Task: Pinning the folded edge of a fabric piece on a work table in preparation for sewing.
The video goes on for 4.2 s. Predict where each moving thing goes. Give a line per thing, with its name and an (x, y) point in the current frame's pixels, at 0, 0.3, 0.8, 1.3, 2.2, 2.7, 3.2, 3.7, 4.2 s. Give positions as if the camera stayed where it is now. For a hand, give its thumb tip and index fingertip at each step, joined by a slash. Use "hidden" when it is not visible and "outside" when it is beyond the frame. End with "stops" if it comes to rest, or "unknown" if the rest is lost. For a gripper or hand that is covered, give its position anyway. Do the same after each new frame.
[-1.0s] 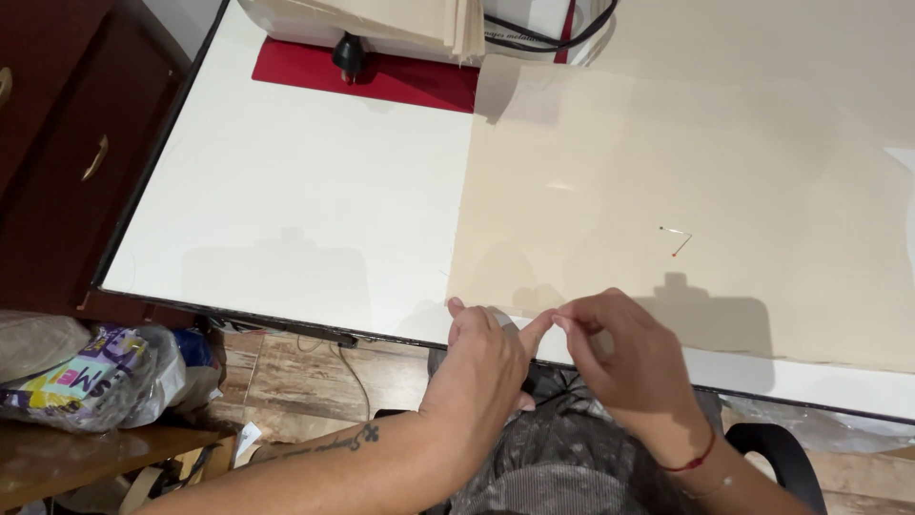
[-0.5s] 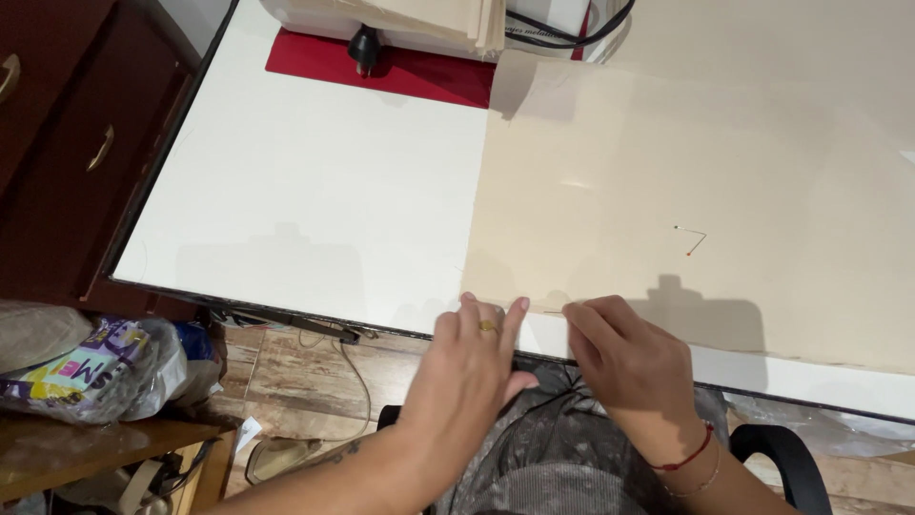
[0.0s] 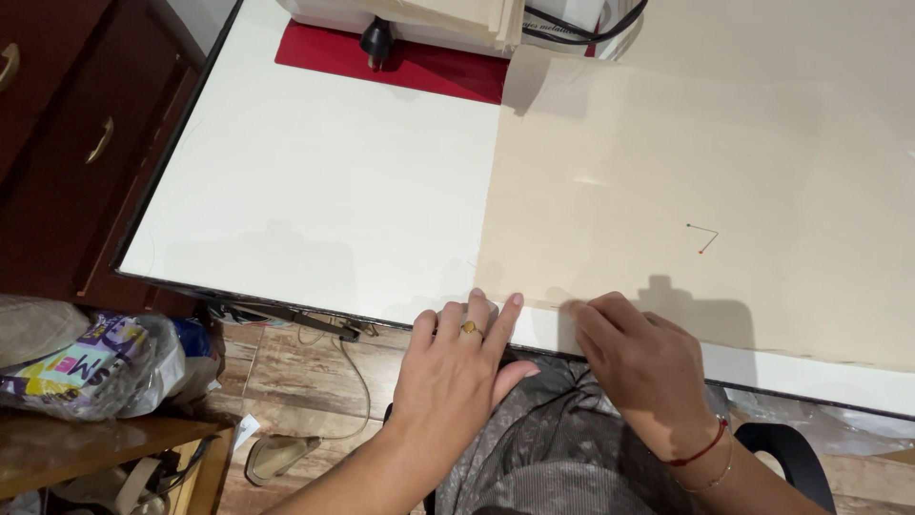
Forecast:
beige fabric piece: (703, 205) (701, 208) (706, 208) (709, 214) (715, 214) (723, 217) stops
yellow-headed pin: (548, 306) (546, 308) (554, 303) (554, 303) (522, 305) stops
left hand: (537, 368)/(515, 294) (550, 374)/(515, 296) (568, 376)/(535, 303) (572, 371)/(551, 312) (510, 351)/(483, 292) (609, 379)/(594, 321) (621, 387)/(601, 317) (636, 410)/(610, 320) (657, 425)/(640, 327)
right hand: (577, 316)/(575, 320) (581, 312)/(566, 312) (578, 304)/(567, 305) (569, 306)/(567, 307) (591, 350)/(589, 314) (615, 325)/(619, 323) (615, 330)/(633, 327) (643, 332)/(664, 336) (674, 339)/(696, 344)

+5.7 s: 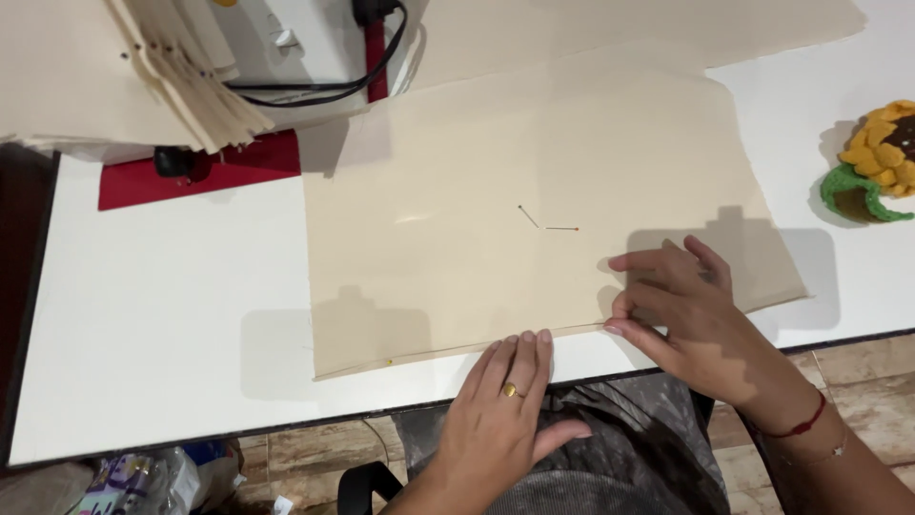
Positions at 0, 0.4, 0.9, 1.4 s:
red-headed pin: (563, 229) (563, 229) (560, 227) (592, 264)
left hand: (596, 428)/(548, 332) (626, 434)/(575, 327) (637, 423)/(596, 324) (636, 408)/(598, 321)
right hand: (613, 327)/(623, 326) (622, 329)/(633, 322) (587, 243)/(587, 236) (611, 280)/(592, 267)

